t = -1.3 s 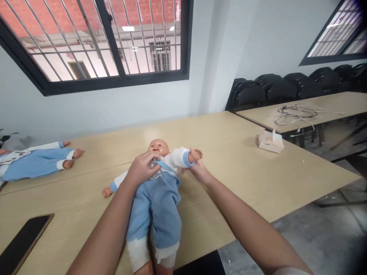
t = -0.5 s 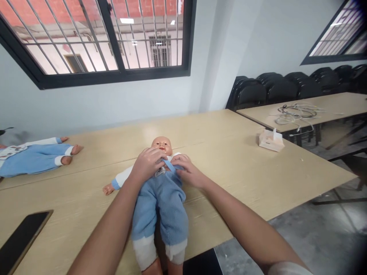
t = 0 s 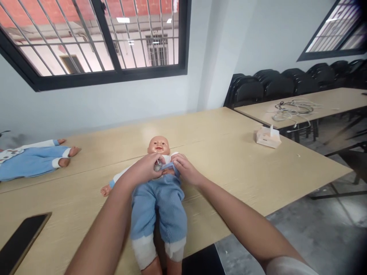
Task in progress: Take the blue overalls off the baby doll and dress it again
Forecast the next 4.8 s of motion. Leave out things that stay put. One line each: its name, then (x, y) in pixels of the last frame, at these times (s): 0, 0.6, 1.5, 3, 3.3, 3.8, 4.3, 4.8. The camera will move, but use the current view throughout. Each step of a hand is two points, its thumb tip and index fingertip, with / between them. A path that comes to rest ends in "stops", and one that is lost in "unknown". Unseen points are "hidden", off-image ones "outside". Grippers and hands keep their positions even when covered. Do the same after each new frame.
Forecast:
baby doll in white top: (159, 186) (160, 185) (165, 178) (166, 182) (165, 183) (163, 186) (161, 197) (161, 194)
blue doll overalls: (159, 197) (161, 198) (165, 206) (167, 187) (166, 192) (163, 193) (161, 206) (162, 202)
left hand: (162, 170)/(164, 165) (176, 175)/(176, 165) (185, 193)/(189, 193) (200, 196)/(203, 191) (157, 187)/(159, 184) (139, 238)/(139, 236) (139, 274)/(143, 273) (144, 269)/(147, 267)
right hand: (173, 160)/(172, 166) (178, 155)/(175, 159) (181, 155)/(183, 158) (183, 165)/(177, 156) (186, 165)/(179, 158) outside outside outside

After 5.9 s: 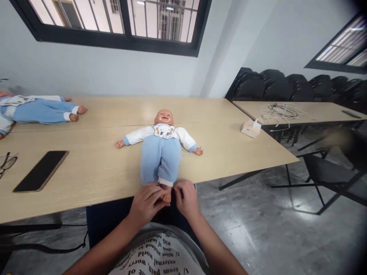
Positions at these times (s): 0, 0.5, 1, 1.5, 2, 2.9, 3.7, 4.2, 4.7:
baby doll in white top: (162, 147) (162, 148) (162, 149) (160, 150) (161, 144) (161, 137) (166, 123) (196, 107) (207, 101)
blue doll overalls: (161, 154) (161, 155) (160, 156) (160, 158) (161, 152) (161, 145) (164, 127) (193, 109) (203, 102)
left hand: (168, 202)/(167, 193) (165, 202)/(165, 194) (169, 204)/(168, 199) (140, 152)/(142, 148) (148, 137)/(147, 136) (147, 132)/(149, 131) (135, 130)/(135, 132) (153, 144)/(154, 147) (158, 152)/(159, 153)
right hand: (176, 189)/(173, 188) (173, 193)/(171, 198) (166, 185)/(167, 186) (181, 149)/(176, 147) unknown

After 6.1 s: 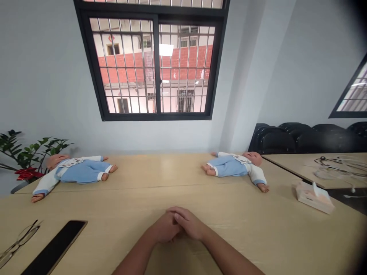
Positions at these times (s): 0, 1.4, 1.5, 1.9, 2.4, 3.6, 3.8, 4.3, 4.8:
baby doll in white top: (235, 165) (235, 165) (235, 165) (235, 165) (235, 165) (230, 164) (224, 166) (202, 202) (204, 233)
blue doll overalls: (231, 166) (231, 166) (231, 166) (231, 166) (231, 166) (226, 166) (218, 168) (200, 210) (209, 253)
left hand: (183, 226)/(185, 229) (183, 227)/(185, 230) (182, 228)/(185, 230) (180, 230)/(185, 231) (177, 231)/(184, 230) (183, 224)/(181, 229) (182, 220)/(183, 215) (158, 196)/(156, 189) (178, 195)/(179, 190)
right hand: (174, 214)/(166, 212) (173, 219)/(165, 212) (173, 218)/(165, 212) (173, 219)/(166, 211) (173, 220)/(166, 212) (206, 176)/(206, 170) (203, 185)/(201, 178) outside/(201, 257) unknown

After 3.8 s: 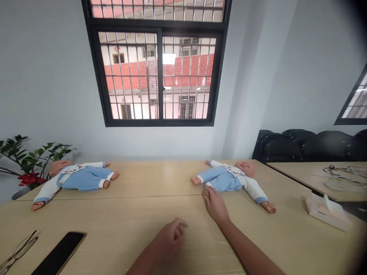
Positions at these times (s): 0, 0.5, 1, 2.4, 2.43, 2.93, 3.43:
baby doll in white top: (228, 177) (208, 219) (210, 254) (200, 235) (200, 234) (197, 234) (188, 233)
blue doll overalls: (222, 179) (206, 228) outside (202, 252) (202, 252) (200, 251) (188, 251)
left hand: (185, 235)/(186, 229) (160, 208)/(158, 200) (181, 207)/(182, 201) (182, 235)/(181, 217) (182, 238)/(182, 218) (177, 226)/(176, 211) (176, 222)/(180, 219)
right hand: (206, 196)/(204, 188) outside unknown

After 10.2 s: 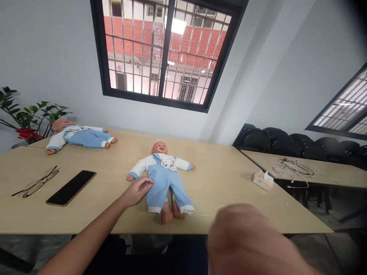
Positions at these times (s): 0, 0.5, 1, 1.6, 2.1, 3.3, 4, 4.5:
left hand: (151, 185)/(154, 184) (150, 189)/(151, 188) (149, 186)/(151, 186) (162, 163)/(164, 155) (163, 172)/(160, 171) (164, 168)/(162, 170) (163, 170)/(165, 169) (156, 180)/(161, 178)

